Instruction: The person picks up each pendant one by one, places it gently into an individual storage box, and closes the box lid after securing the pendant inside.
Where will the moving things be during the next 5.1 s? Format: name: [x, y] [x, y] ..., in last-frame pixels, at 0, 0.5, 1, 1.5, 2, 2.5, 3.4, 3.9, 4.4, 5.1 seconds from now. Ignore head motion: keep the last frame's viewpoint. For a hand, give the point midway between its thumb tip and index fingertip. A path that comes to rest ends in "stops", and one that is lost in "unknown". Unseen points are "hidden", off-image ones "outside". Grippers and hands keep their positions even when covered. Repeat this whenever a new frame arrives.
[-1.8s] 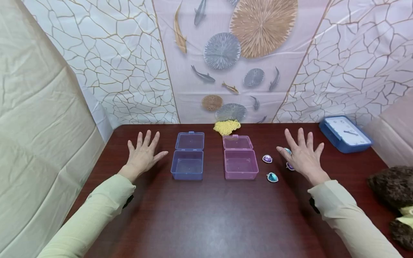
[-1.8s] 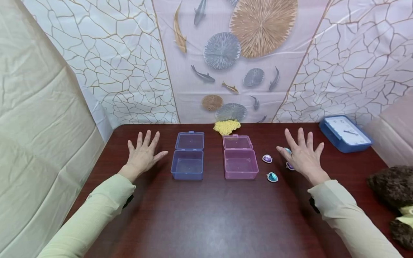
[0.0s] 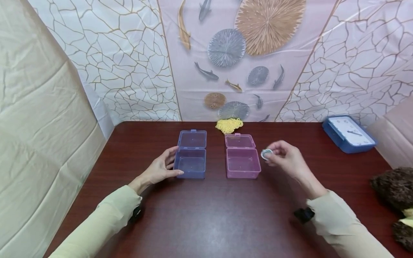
teal gem pendant: [266, 154] [188, 158] [181, 167] [181, 172] stops
teal gem pendant: [290, 151] [290, 151] [290, 151] [290, 151] [290, 151] [290, 151] [289, 151] [289, 150] [292, 148] [224, 139]
right hand: [267, 154] [193, 156] [186, 164] [187, 168] [186, 169] [187, 164] [294, 147] [293, 151] [295, 147] [230, 136]

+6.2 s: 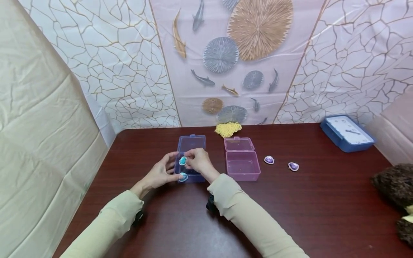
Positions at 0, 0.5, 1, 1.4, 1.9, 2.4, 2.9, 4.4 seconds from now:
purple gem pendant: [269, 160] [269, 160] [269, 160] [269, 160] [269, 160] [269, 160] [269, 160] [260, 148]
right hand: [189, 158] [187, 161] [188, 163] [188, 161] [189, 160] [233, 139] [273, 151] [263, 147]

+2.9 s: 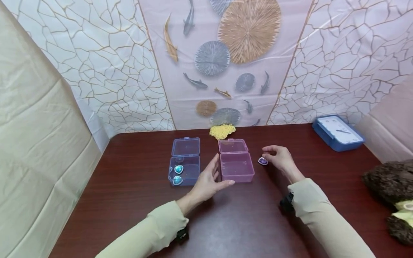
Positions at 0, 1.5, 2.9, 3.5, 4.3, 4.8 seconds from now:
purple gem pendant: [263, 161] [253, 149] [227, 174] [227, 176] stops
right hand: [266, 152] [257, 149] [234, 172] [234, 172] [253, 153] [289, 161]

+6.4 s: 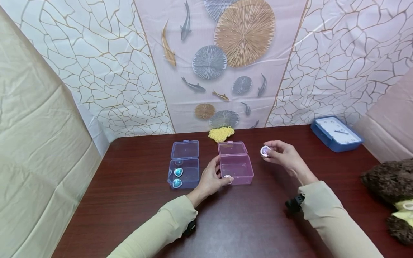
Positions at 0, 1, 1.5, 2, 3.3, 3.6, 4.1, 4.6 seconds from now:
purple gem pendant: [265, 151] [230, 164] [227, 166] stops
right hand: [268, 149] [235, 161] [233, 163] [232, 165] [233, 164] [234, 162] [251, 147] [251, 146]

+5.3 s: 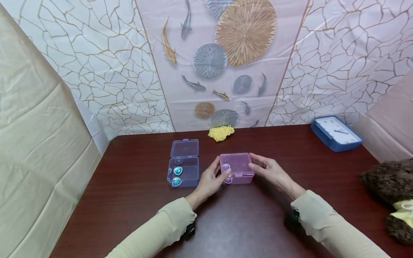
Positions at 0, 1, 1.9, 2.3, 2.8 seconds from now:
left hand: [228, 163] [202, 153] [179, 168] stops
right hand: [252, 159] [247, 145] [201, 146] [199, 145] [201, 155]

